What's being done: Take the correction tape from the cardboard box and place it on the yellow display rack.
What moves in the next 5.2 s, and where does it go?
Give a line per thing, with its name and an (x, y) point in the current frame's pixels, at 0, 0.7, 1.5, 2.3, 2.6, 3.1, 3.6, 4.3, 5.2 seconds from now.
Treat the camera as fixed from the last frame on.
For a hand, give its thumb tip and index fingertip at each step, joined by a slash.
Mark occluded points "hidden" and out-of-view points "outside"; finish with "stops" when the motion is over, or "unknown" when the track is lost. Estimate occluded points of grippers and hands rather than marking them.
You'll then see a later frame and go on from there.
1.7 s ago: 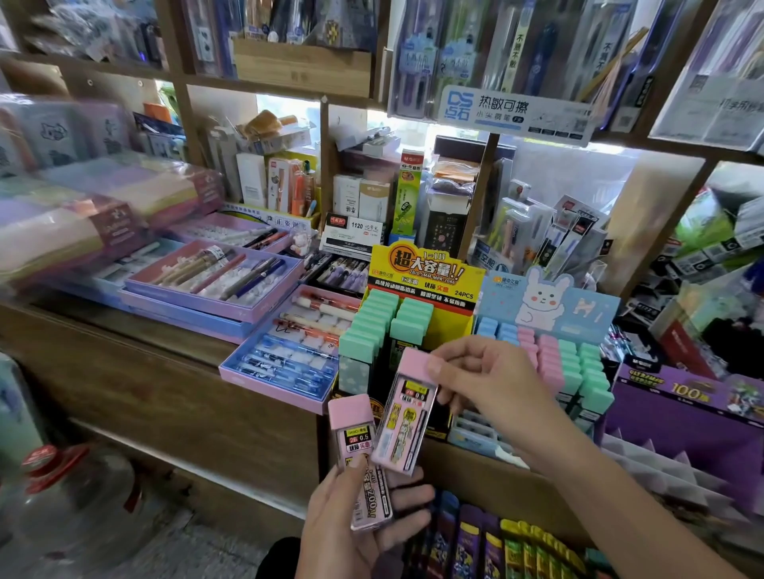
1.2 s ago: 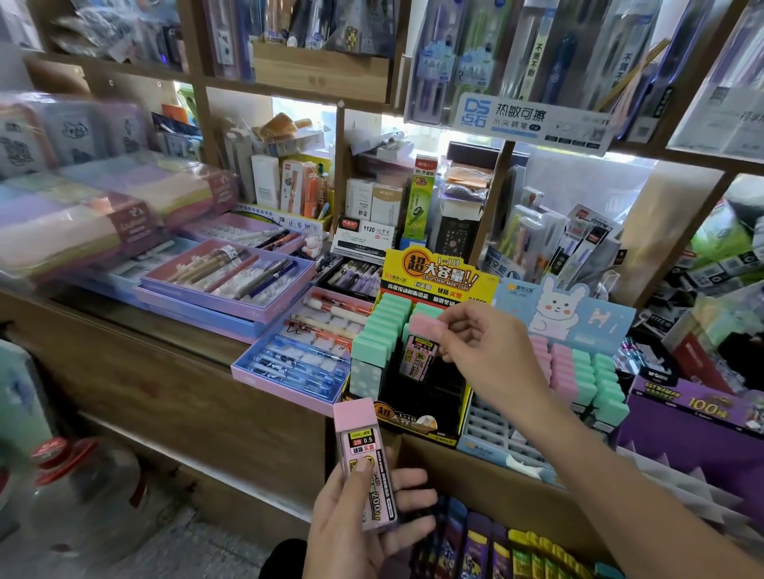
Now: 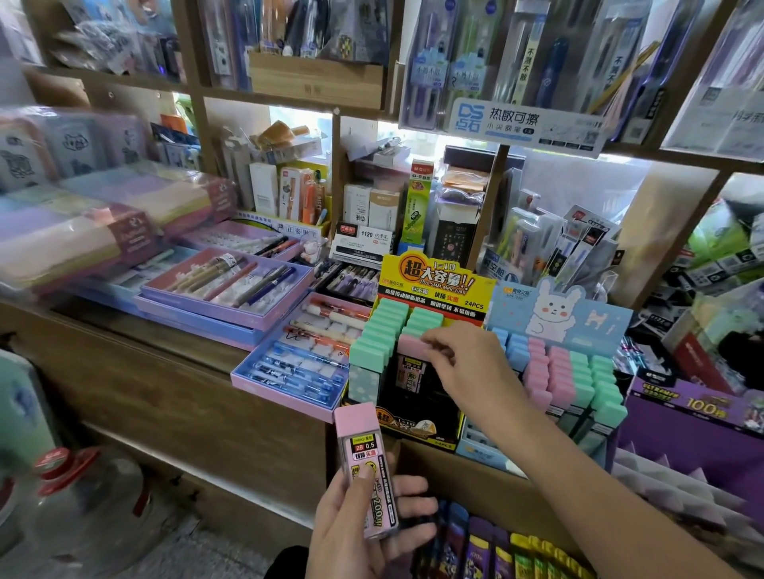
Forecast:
pink-capped correction tape case: (366, 470) (390, 391) (408, 341) (408, 368) (412, 376) (410, 369) stops
lilac correction tape case: hidden outside outside outside outside outside outside outside (469, 548)
lilac correction tape case: hidden (395, 553) (395, 553) (395, 553) (395, 553) (395, 553) (395, 553) (412, 513) (417, 498)
left hand: (377, 470)/(401, 462) (406, 393)/(422, 392) (423, 345)/(424, 329) (417, 353)/(419, 350) (420, 349)/(419, 344) (412, 415)/(423, 407) (376, 565)/(394, 526) (397, 551)/(396, 522) (444, 527)/(448, 499)
right hand: (428, 346)/(419, 334) outside/(529, 571) outside/(556, 578) outside/(552, 577) outside/(551, 578) outside/(506, 575) outside (416, 572)/(404, 559) (479, 474)/(474, 470)

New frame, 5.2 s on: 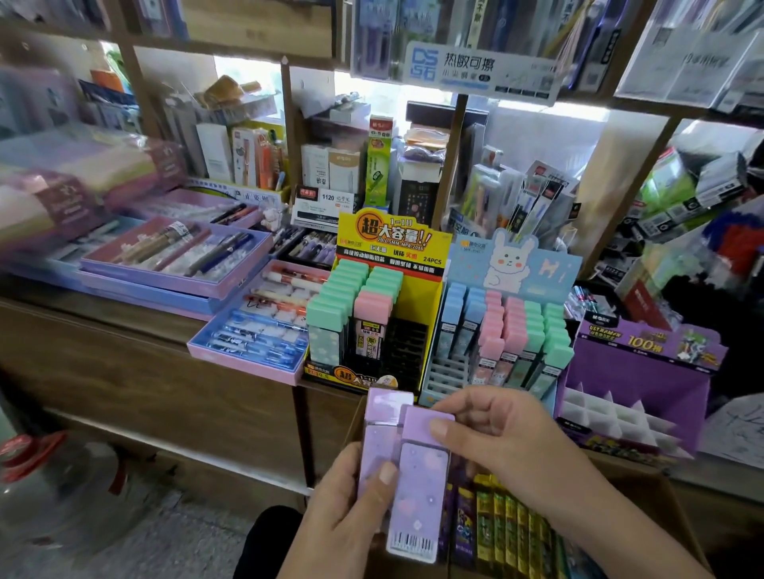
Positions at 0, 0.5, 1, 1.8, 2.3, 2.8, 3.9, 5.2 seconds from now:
lilac correction tape case: (420, 484) (426, 315) (415, 298) (414, 302) (417, 303) (417, 303) hidden hidden
lilac correction tape case: (380, 448) (362, 458) (363, 454) (365, 454) (364, 451) (380, 365) (414, 295) (416, 307)
left hand: (397, 467)/(404, 443) (371, 461)/(384, 445) (377, 467)/(387, 448) (381, 469)/(386, 451) (382, 463)/(390, 459) (403, 372)/(415, 365) (416, 284)/(418, 282) (422, 282)/(422, 284)
right hand: (431, 418)/(426, 413) (445, 288)/(443, 283) (420, 279)/(420, 275) (442, 276)/(437, 293) (484, 379)/(476, 372) (519, 524)/(505, 507) (519, 537)/(511, 529) (544, 495)/(543, 515)

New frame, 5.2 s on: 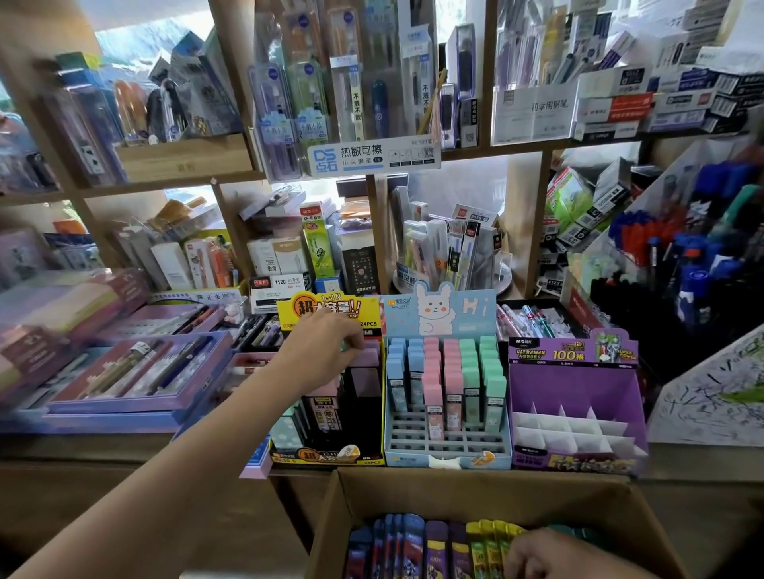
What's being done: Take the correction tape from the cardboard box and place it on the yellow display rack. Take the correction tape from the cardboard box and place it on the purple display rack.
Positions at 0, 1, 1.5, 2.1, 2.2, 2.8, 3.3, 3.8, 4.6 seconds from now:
teal correction tape case: hidden outside outside outside outside outside outside (547, 569) (506, 511)
teal correction tape case: hidden hidden hidden hidden hidden hidden hidden (528, 548) (489, 505)
teal correction tape case: hidden hidden hidden hidden hidden hidden hidden (518, 541) (480, 499)
teal correction tape case: hidden hidden hidden hidden hidden hidden hidden (511, 535) (474, 494)
yellow correction tape case: hidden outside outside hidden hidden hidden hidden (502, 539) (466, 490)
left hand: (361, 346)/(361, 348) outside/(482, 573) outside/(537, 562) outside/(547, 571) outside/(543, 572) outside/(525, 570) outside/(530, 577) (541, 536)/(553, 535) (504, 493)/(509, 485)
right hand: (525, 530)/(523, 553) outside/(548, 573) outside/(577, 567) outside/(564, 543) outside/(564, 546) outside/(545, 571) (538, 576)/(543, 564) (543, 552)/(521, 519) (505, 502)/(502, 492)

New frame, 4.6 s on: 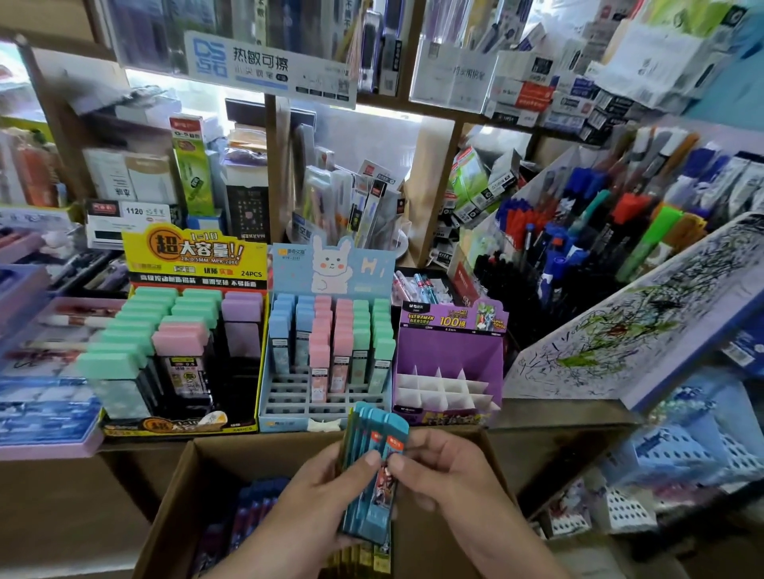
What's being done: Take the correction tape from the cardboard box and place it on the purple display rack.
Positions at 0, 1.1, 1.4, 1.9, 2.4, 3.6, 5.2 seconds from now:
teal correction tape case: (383, 472) (429, 404) (448, 363) (415, 349) (409, 350) (404, 351) hidden
teal correction tape case: (366, 466) (353, 450) (348, 448) (345, 445) (345, 446) (369, 438) (411, 355)
teal correction tape case: (358, 461) (336, 436) (331, 436) (329, 430) (328, 427) (342, 443) (333, 449)
teal correction tape case: (352, 456) (325, 434) (322, 433) (319, 427) (318, 424) (328, 434) (319, 432)
yellow correction tape case: (345, 454) (316, 435) (312, 435) (309, 427) (308, 426) (317, 435) (308, 430)
left hand: (382, 453)/(387, 445) (356, 453)/(362, 438) (349, 443)/(356, 434) (338, 433)/(349, 425) (339, 436)/(352, 426) (352, 448)/(368, 422) (335, 444)/(356, 439)
right hand: (382, 462)/(380, 451) (441, 410)/(439, 406) (458, 367)/(457, 362) (420, 352)/(418, 352) (413, 352)/(427, 386) (367, 431)/(373, 439) (424, 368)/(432, 368)

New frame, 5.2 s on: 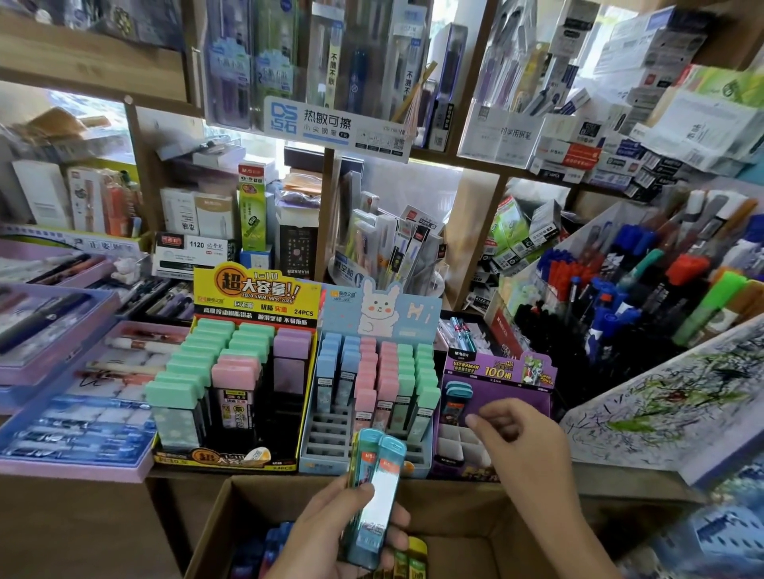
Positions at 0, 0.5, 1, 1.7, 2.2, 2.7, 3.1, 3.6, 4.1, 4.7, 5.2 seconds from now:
teal correction tape case: (377, 501) (409, 488) (439, 476) (466, 397) (453, 405) (454, 408) (454, 408) (454, 408) hidden hidden hidden
teal correction tape case: (363, 480) (365, 492) (367, 503) (359, 496) (362, 496) (374, 491) (391, 501) (466, 434) (465, 412) (451, 418) (452, 416)
yellow correction tape case: (352, 478) (352, 485) (351, 492) (347, 478) (351, 474) (357, 488) (366, 495) (358, 502) (352, 500) (356, 502) (366, 508)

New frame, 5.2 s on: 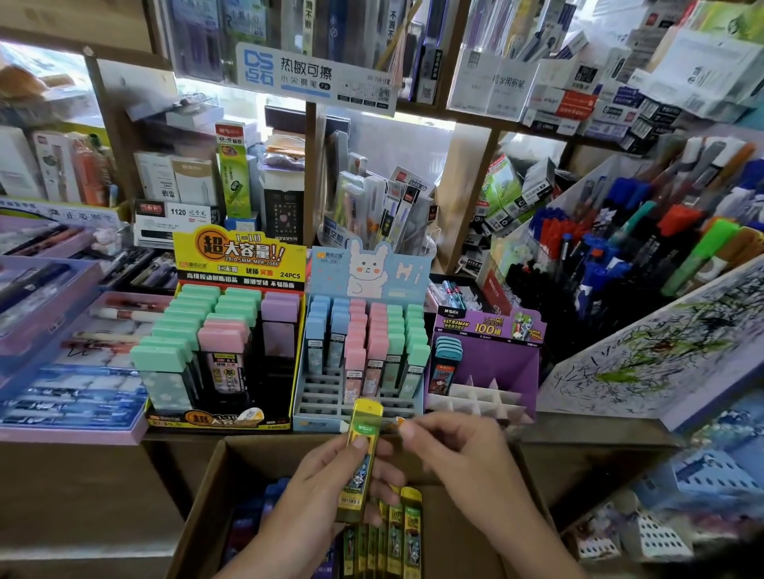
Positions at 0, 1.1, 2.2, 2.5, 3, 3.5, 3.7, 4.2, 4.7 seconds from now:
yellow correction tape case: (358, 460) (495, 363) (468, 365) stops
bunch of yellow correction tape cases: (382, 535) (382, 535) (382, 535) (382, 535) (382, 536) (393, 539) (398, 542) stops
left hand: (367, 440)/(390, 452) (370, 500)/(362, 499) (362, 515)/(359, 494) (358, 527)/(362, 505) (355, 539)/(360, 505) (372, 549)/(377, 491) (375, 543)/(383, 516) (368, 553)/(381, 527) (385, 564)/(387, 525)
right hand: (401, 427)/(396, 432) (513, 355)/(513, 350) (486, 360)/(485, 386) (413, 476)/(406, 481) (407, 531)/(399, 506) (406, 537)/(403, 507) (410, 541)/(401, 508) (414, 517)/(400, 495) (410, 519)/(398, 497)

